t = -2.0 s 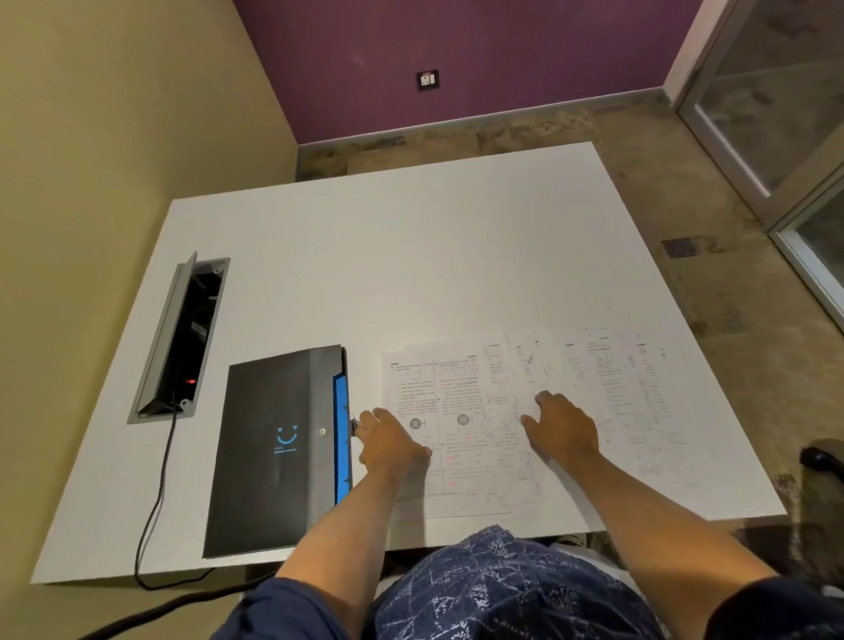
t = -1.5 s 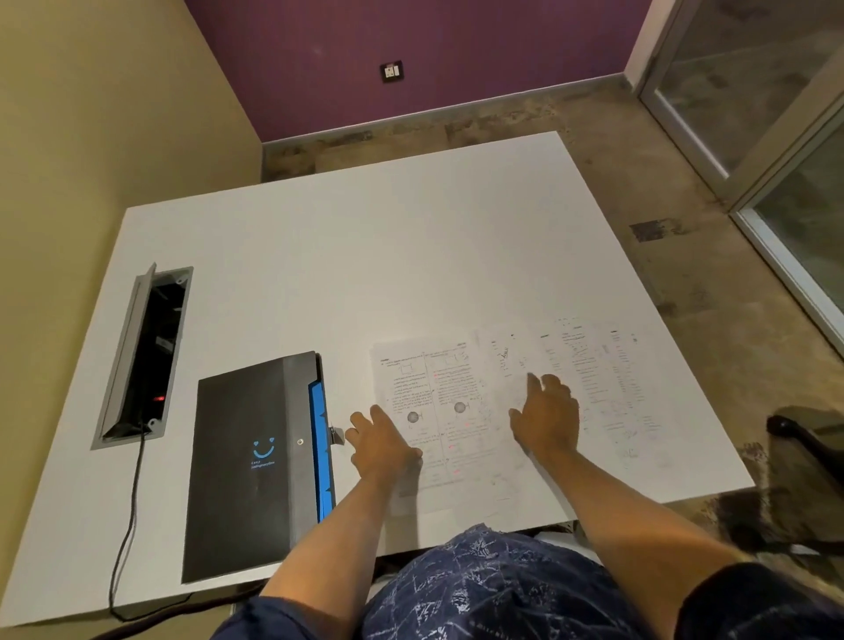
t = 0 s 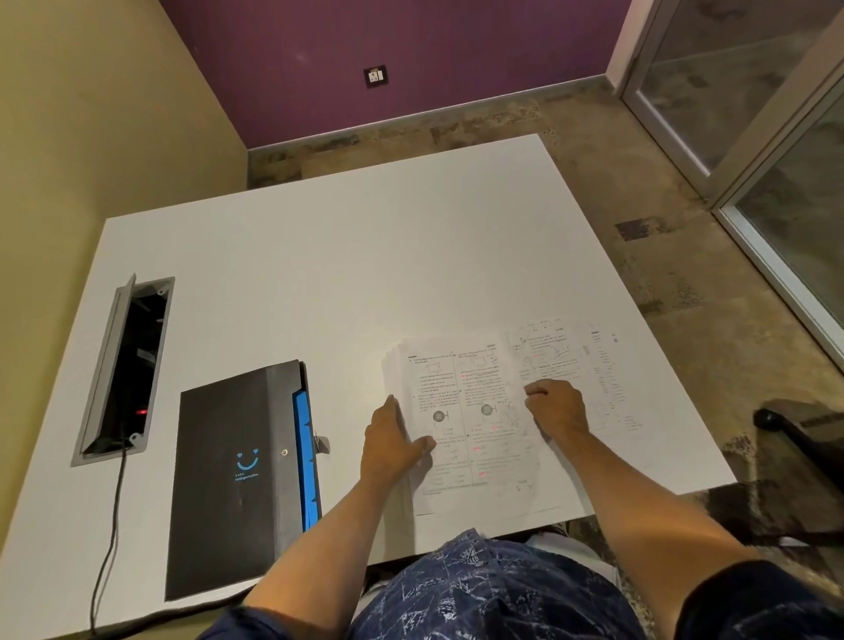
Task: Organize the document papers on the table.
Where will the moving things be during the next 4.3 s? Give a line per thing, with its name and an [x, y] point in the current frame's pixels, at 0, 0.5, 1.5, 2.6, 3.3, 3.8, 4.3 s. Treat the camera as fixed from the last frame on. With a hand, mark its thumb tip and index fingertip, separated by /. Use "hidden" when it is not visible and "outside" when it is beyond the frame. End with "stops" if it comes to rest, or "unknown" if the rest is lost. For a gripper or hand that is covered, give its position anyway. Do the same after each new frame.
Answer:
stack of printed papers: [498, 422] [497, 422] [494, 422] [495, 425] [496, 428] [488, 415] [465, 338]
left hand: [436, 442]/[408, 415] [437, 431]/[410, 426] [437, 407]/[414, 403] [457, 413]/[439, 417] [454, 409]/[431, 404] [444, 410]/[428, 406] [437, 353]/[427, 313]
right hand: [535, 402]/[526, 390] [577, 402]/[599, 383] [556, 398]/[564, 381] [534, 392]/[545, 379] [513, 398]/[527, 399] [503, 397]/[500, 376] [495, 337]/[495, 304]

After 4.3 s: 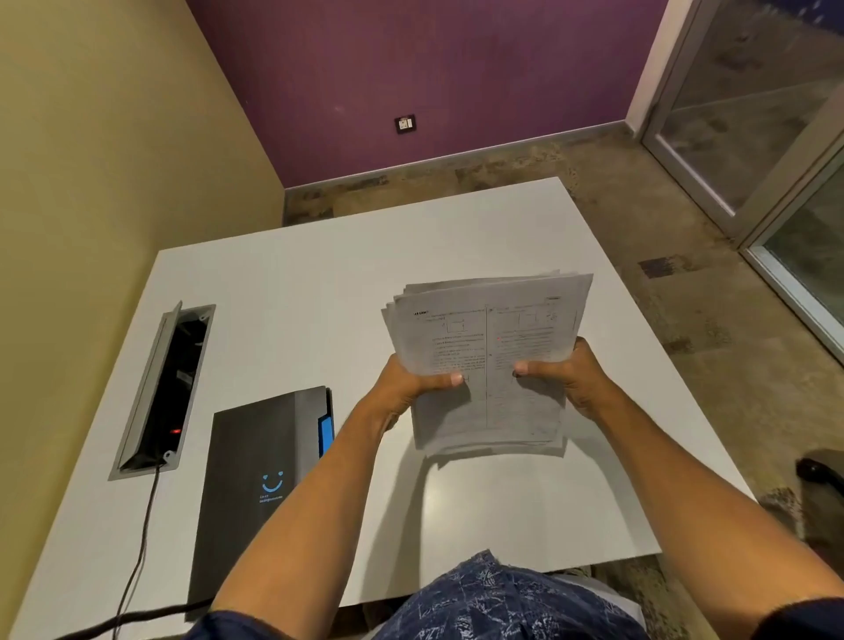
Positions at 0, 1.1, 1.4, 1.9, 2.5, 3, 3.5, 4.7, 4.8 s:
stack of printed papers: [488, 369] [473, 379] [452, 360] [494, 357] [491, 402] [490, 412] [465, 364] [483, 443] [482, 448]
left hand: [460, 383]/[451, 345] [427, 358]/[425, 360] [416, 359]/[431, 359] [399, 359]/[405, 368] [430, 423]/[426, 388] [432, 407]/[427, 399] [416, 365]/[435, 371] [434, 422]/[430, 431] [433, 434]/[422, 440]
right hand: [517, 370]/[517, 338] [527, 366]/[533, 347] [532, 367]/[531, 352] [552, 350]/[555, 326] [551, 393]/[557, 368] [551, 388]/[551, 381] [518, 390]/[524, 370] [506, 410]/[509, 401] [506, 418]/[511, 410]

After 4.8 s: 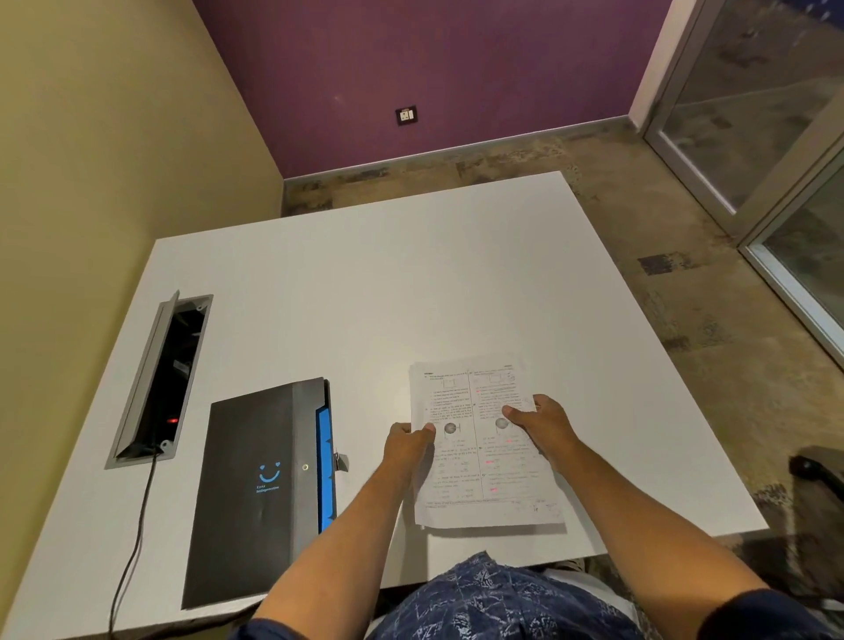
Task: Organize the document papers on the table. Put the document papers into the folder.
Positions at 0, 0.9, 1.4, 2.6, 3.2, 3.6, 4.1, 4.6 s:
stack of printed papers: [480, 441] [475, 444] [476, 445] [462, 444] stops
black and blue expanding folder: [262, 488] [262, 488] [262, 488] [240, 486] [232, 470] [259, 440] [298, 436] [326, 448]
left hand: [431, 427]/[419, 433] [431, 449]/[414, 447] [430, 446]/[418, 451] [322, 459]/[301, 455] [290, 426]/[266, 425] [244, 398]/[236, 367] [234, 404]/[253, 382] [317, 402]/[319, 384]
right hand: [504, 412]/[509, 404] [516, 421]/[528, 413] [516, 430]/[530, 414] [328, 459]/[347, 462] [313, 414]/[317, 419] [347, 385]/[345, 392] [405, 413]/[406, 422] [455, 419]/[497, 400]

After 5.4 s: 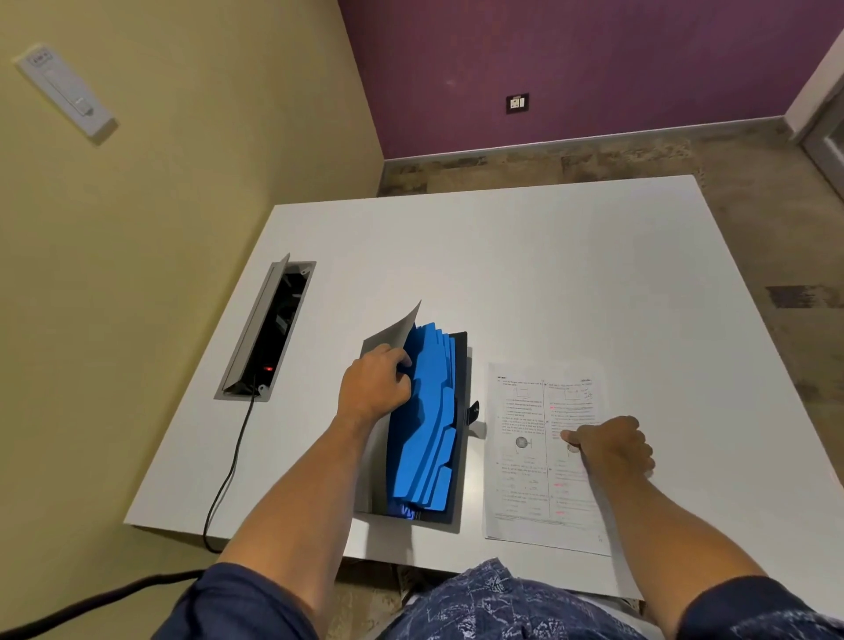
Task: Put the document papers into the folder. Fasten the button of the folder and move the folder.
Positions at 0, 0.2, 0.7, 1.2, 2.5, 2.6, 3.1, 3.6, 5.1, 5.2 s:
stack of printed papers: [547, 453] [546, 452] [548, 453] [554, 452] [469, 402] [462, 414] [447, 417] [431, 426] hidden hidden
black and blue expanding folder: [415, 422] [414, 420] [414, 420] [414, 419] [401, 421] [392, 426] [397, 427] [422, 430] [448, 428] [448, 428]
left hand: [406, 375]/[409, 359] [406, 375]/[408, 359] [404, 375]/[407, 359] [402, 376]/[406, 360] [396, 372]/[404, 348] [399, 372]/[404, 353] [411, 373]/[414, 347] [417, 370]/[421, 356] [447, 468]/[446, 415] [446, 467]/[447, 416]
right hand: [562, 441]/[606, 445] [565, 437]/[609, 441] [573, 436]/[587, 439] [582, 419]/[588, 417] [500, 359]/[502, 350] [485, 368]/[485, 357] [480, 356]/[478, 351] [437, 374]/[441, 359] [498, 421]/[499, 433] [505, 430]/[498, 430]

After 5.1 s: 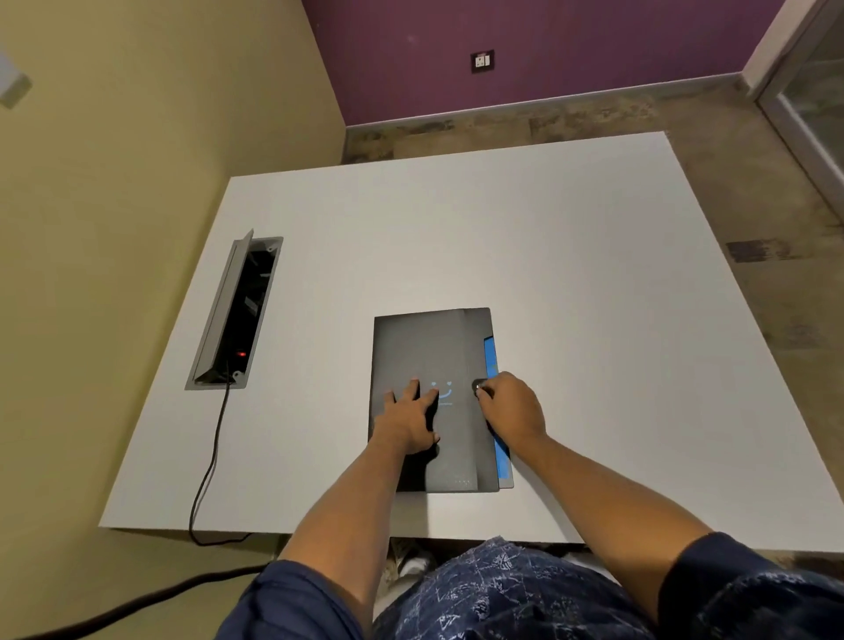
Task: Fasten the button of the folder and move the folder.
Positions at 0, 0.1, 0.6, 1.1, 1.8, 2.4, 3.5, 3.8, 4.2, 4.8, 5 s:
right hand: [487, 389]/[488, 401] [493, 397]/[487, 398] [492, 401]/[474, 390] [488, 403]/[478, 391] [489, 417]/[477, 392] [499, 420]/[482, 392] [483, 398]/[485, 390] [472, 396]/[477, 387] [488, 405]/[480, 396] [492, 411]/[479, 397] [495, 411]/[485, 400]

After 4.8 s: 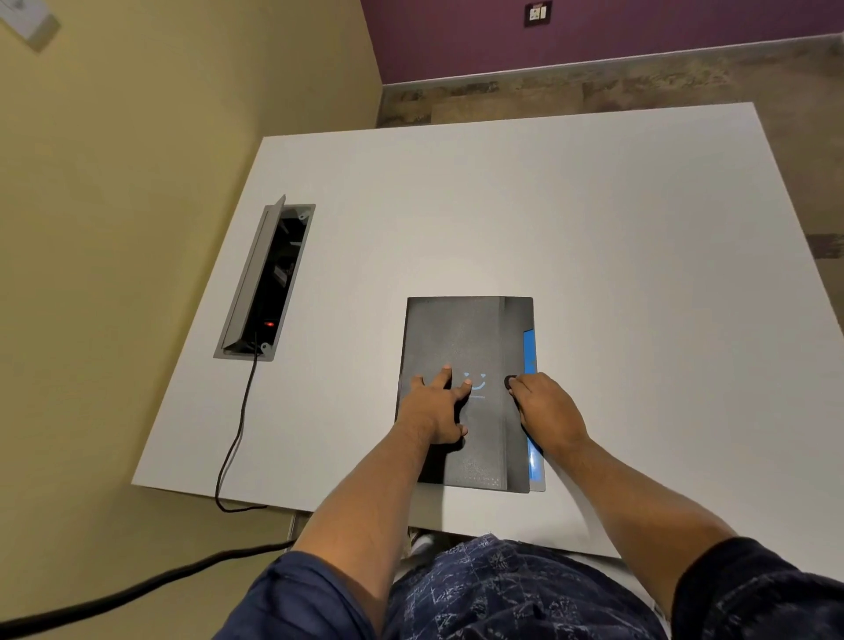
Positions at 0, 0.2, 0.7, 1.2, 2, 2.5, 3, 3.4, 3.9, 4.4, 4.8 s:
black and blue expanding folder: [470, 391] [469, 392] [469, 391] [469, 391] [469, 391] [469, 391] [470, 391] [469, 392] [467, 392] [464, 386] [442, 308]
left hand: [465, 431]/[467, 380] [465, 431]/[467, 380] [464, 431]/[467, 380] [464, 431]/[467, 381] [465, 430]/[467, 381] [466, 432]/[467, 381] [466, 431]/[468, 380] [436, 424]/[445, 380] [431, 404]/[393, 393] [413, 384]/[405, 391] [390, 318]/[389, 317]
right hand: [528, 408]/[515, 393] [531, 409]/[521, 396] [518, 390]/[519, 383] [539, 375]/[532, 379] [522, 384]/[517, 378] [530, 401]/[519, 392] [526, 403]/[520, 405] [531, 396]/[545, 385] [521, 393]/[539, 389] [514, 382]/[530, 391] [489, 341]/[502, 308]

